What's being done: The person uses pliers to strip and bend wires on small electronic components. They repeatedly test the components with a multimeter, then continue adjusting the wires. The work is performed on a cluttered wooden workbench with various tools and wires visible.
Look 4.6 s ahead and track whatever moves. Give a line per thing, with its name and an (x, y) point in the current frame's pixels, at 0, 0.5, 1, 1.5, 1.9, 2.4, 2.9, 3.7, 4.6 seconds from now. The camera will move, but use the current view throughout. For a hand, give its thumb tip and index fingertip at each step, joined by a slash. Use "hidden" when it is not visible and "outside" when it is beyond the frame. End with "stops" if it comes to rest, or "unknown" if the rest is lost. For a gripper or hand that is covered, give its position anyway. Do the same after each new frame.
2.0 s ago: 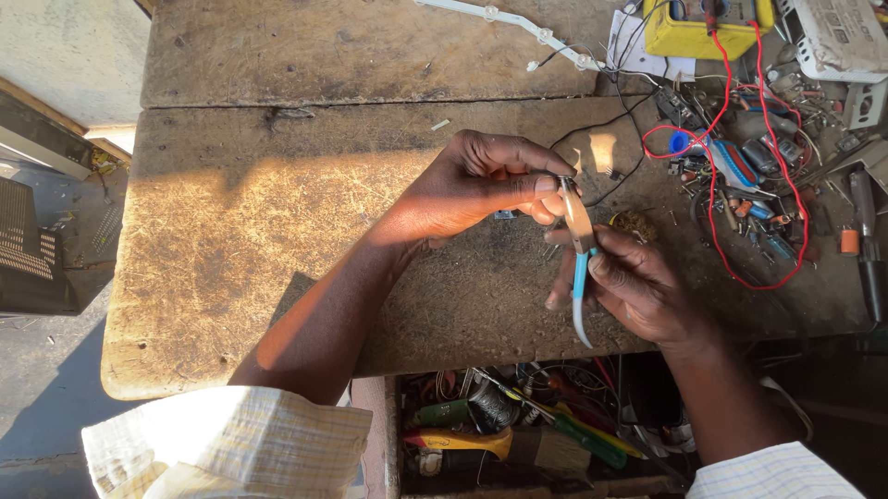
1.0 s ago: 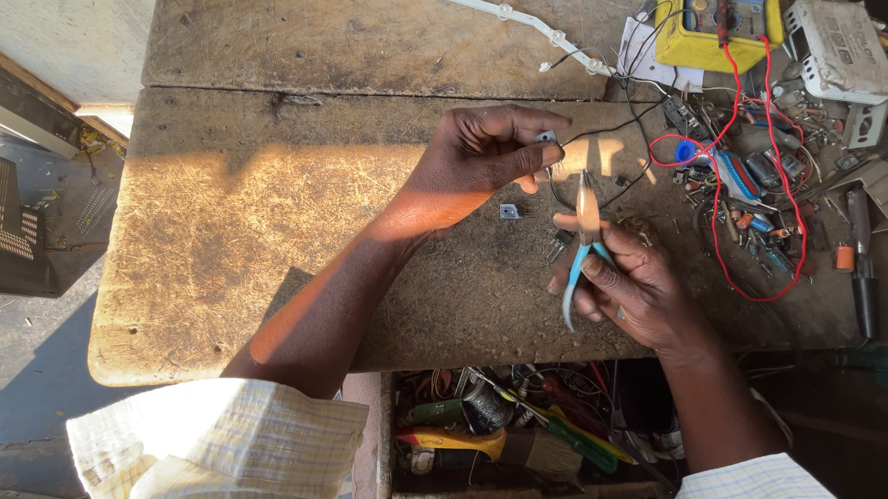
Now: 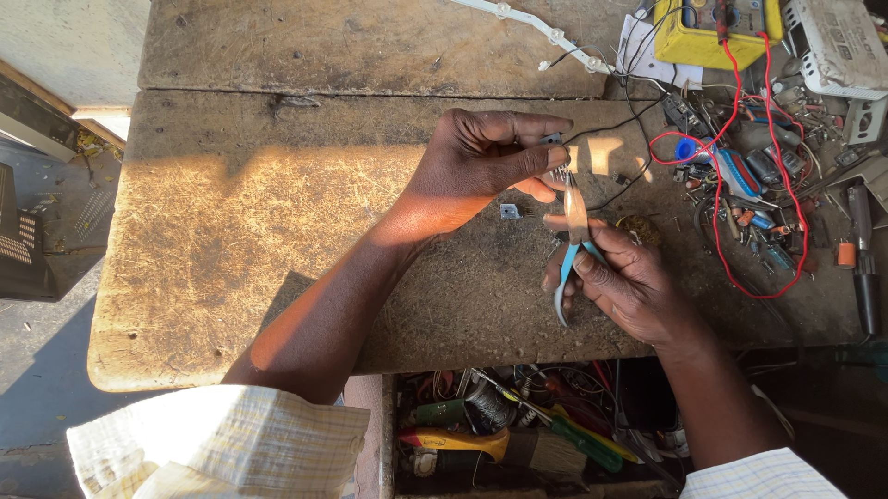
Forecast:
blue-handled needle-nose pliers: (577, 238) (580, 239) (586, 241) (589, 242) (591, 243) (682, 210) (684, 206) (681, 207) (674, 202)
small multi-pin chip: (555, 154) (554, 144) (573, 158) (581, 161) (574, 166) (536, 138) hidden hidden hidden
black three-legged transistor: (564, 239) (564, 239) (564, 239) (564, 239) (564, 239) (564, 239) (564, 239) (564, 239) (587, 198)
left hand: (549, 158)/(566, 127) (546, 148)/(561, 119) (554, 164)/(568, 149) (557, 168)/(570, 152) (564, 183)/(574, 160) (531, 138)/(541, 128) (519, 164)/(505, 162) (525, 248)/(528, 198) (582, 208)/(597, 187)
right hand: (580, 258)/(552, 225) (584, 254)/(552, 226) (594, 259)/(554, 233) (598, 256)/(557, 233) (602, 257)/(562, 243) (692, 231)/(656, 186) (696, 220)/(669, 177) (697, 216)/(668, 183) (679, 219)/(663, 162)

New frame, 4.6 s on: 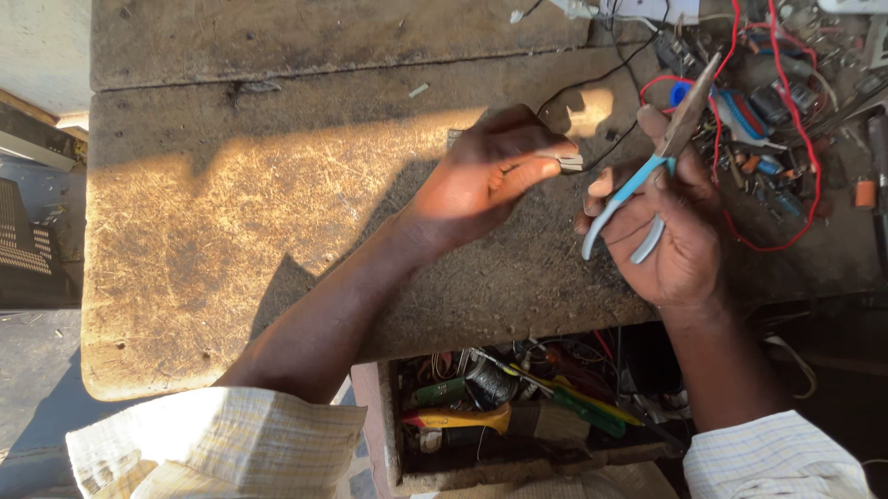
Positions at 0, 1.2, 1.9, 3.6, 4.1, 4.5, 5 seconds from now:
blue-handled needle-nose pliers: (660, 158) (601, 165) (595, 239) (468, 269) stops
black three-legged transistor: (566, 162) (532, 111) (475, 79) (474, 89) (478, 90) (471, 91) (478, 105)
yellow and blue analog multimeter: outside outside outside hidden hidden hidden (667, 44)
red test probe with lead: outside outside outside hidden hidden hidden (740, 21)
left hand: (559, 174)/(574, 150) (529, 135)/(540, 97) (486, 84)/(486, 69) (487, 95)/(487, 77) (491, 97)/(489, 80) (486, 98)/(485, 77) (491, 113)/(494, 91)
right hand: (666, 177)/(647, 114) (578, 177)/(607, 129) (592, 260)/(591, 198) unknown

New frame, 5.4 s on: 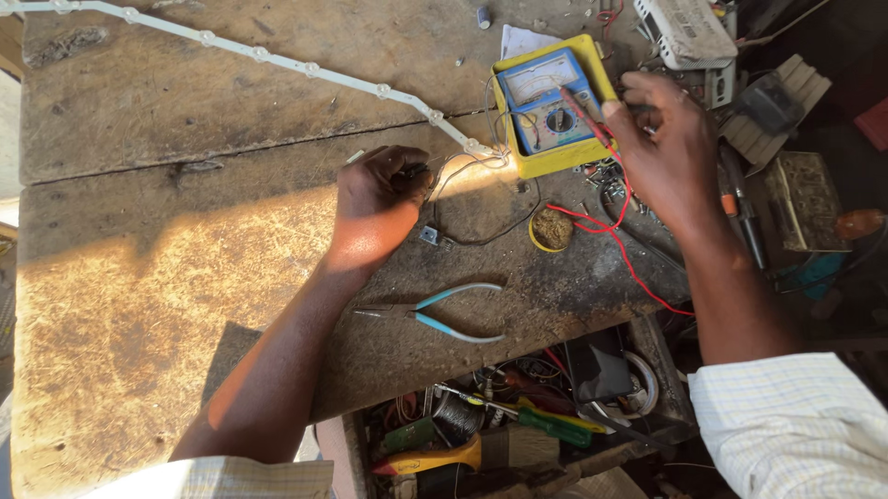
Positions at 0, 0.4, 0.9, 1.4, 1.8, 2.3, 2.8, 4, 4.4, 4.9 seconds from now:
black three-legged transistor: (415, 171) (410, 169) (411, 171) (411, 168) (394, 156) (472, 211) (453, 188) (472, 267) (484, 284) (486, 215)
red test probe with lead: (587, 118) (582, 116) (688, 97) (694, 281) (469, 257) (529, 292) (540, 264) (551, 269) (697, 200) (659, 228)
thin black test lead: (481, 243) (481, 243) (481, 243) (481, 243) (437, 247) (494, 296) (469, 293) (473, 326) (479, 339) (460, 331)
left hand: (426, 179)/(427, 160) (423, 177)/(422, 158) (424, 177)/(425, 160) (424, 176)/(424, 157) (406, 160)/(403, 143) (465, 218)/(475, 197) (437, 202)/(454, 175) (459, 273)/(483, 249) (475, 290)/(497, 273) (475, 223)/(488, 200)
right hand: (606, 110)/(625, 82) (592, 145)/(606, 113) (697, 139)/(697, 104) (681, 273)/(688, 256) (489, 252)/(469, 233) (533, 280)/(513, 256) (543, 253)/(543, 235) (529, 265)/(531, 219) (627, 197)/(629, 188) (608, 208)/(599, 193)

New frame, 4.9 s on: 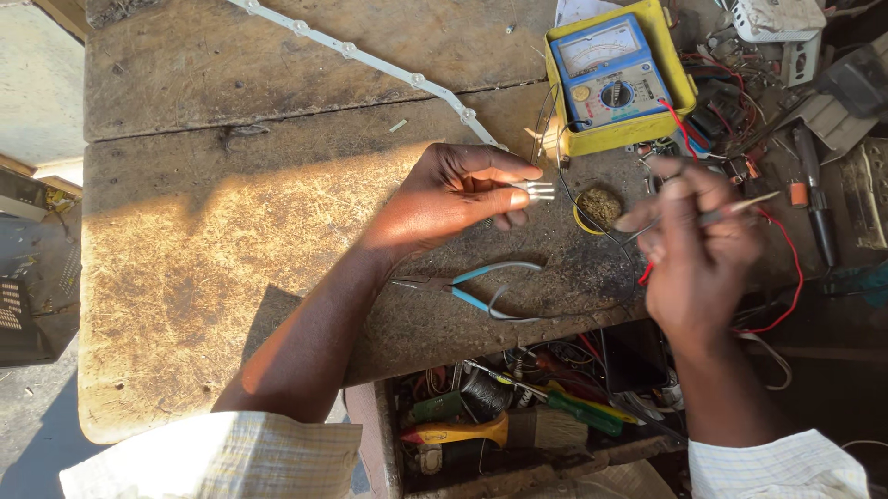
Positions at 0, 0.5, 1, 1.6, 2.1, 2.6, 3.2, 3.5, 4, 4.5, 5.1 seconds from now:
black three-legged transistor: (533, 190) (522, 178) (526, 184) (518, 185) stops
red test probe with lead: (724, 212) (581, 253) (571, 255) (587, 218) (567, 215) stops
thin black test lead: (506, 305) (543, 276) (538, 275) (531, 273) stops
right hand: (668, 187)/(660, 171) (553, 232)/(554, 219) (541, 235)/(542, 223) (557, 233)/(572, 198) (560, 225)/(563, 195) (561, 223)/(563, 194) (565, 222)/(568, 193) (561, 224)/(564, 196) (561, 221)/(564, 194) (561, 225)/(564, 197) (566, 226)/(567, 203)

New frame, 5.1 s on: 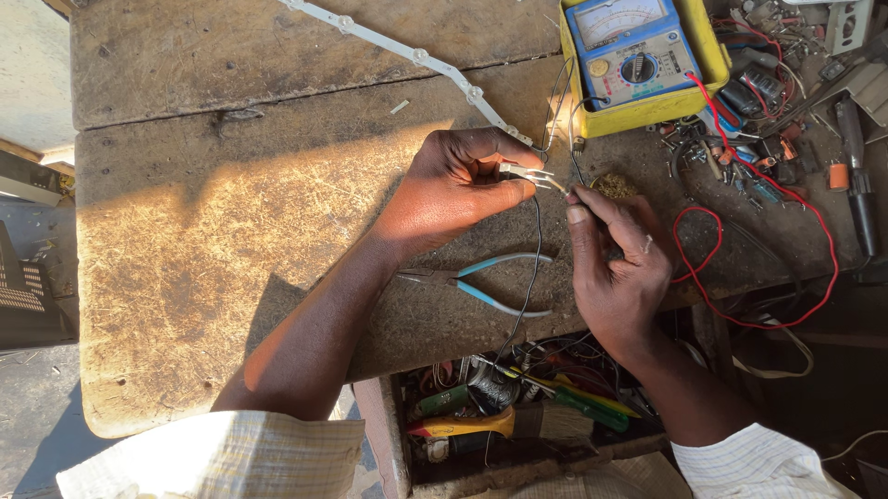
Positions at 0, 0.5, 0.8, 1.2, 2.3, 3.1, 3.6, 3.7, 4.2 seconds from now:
black three-legged transistor: (523, 172) (531, 170) (533, 166) (539, 162) (535, 170) (525, 168) stops
red test probe with lead: (581, 207) (556, 229) (567, 221) (571, 222) (553, 227) (584, 207) stops
left hand: (527, 189)/(537, 166) (534, 188)/(548, 163) (539, 187)/(551, 153) (537, 168)/(555, 149) (542, 188)/(550, 162) (534, 188)/(542, 165) stops
right hand: (579, 217)/(581, 192) (542, 234)/(548, 214) (559, 232)/(567, 208) (563, 230)/(572, 209) (541, 236)/(552, 213) (575, 220)/(581, 192) stops

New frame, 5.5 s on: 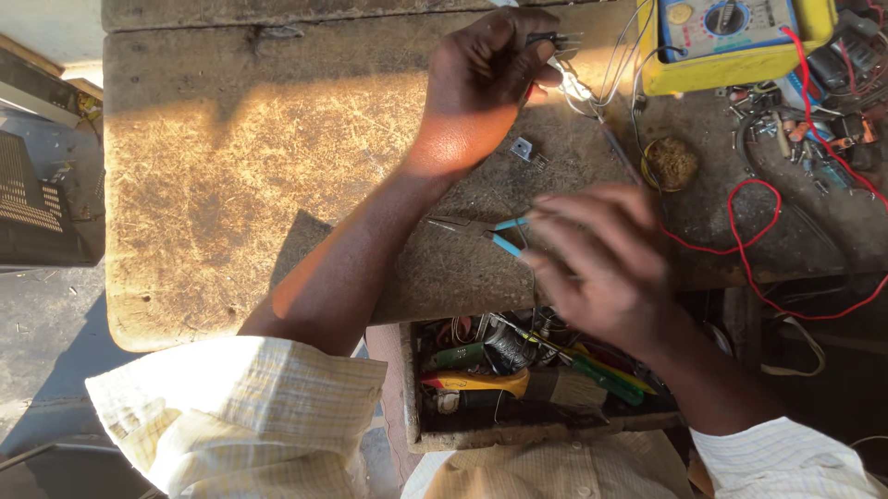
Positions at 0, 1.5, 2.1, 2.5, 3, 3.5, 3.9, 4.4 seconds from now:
blue-handled needle-nose pliers: (494, 231) (659, 110) (636, 121) (618, 125) (625, 128) (616, 133) (612, 139) (627, 140)
black three-legged transistor: (547, 39) (567, 41) (565, 42) (574, 60) (588, 62) (577, 66) (586, 75) (588, 76)
left hand: (546, 52)/(555, 34) (558, 67)/(572, 22) (562, 68)/(567, 33) (567, 82)/(573, 56) (578, 82)/(597, 59) (585, 88)/(591, 63) (577, 101)/(587, 79) (568, 50)/(589, 113)
right hand: (536, 241)/(544, 202) (645, 128)/(667, 64) (625, 140)/(650, 71) (611, 138)/(631, 87) (607, 139)/(632, 122) (598, 147)/(616, 147) (595, 152)/(613, 145) (605, 148)/(635, 127)

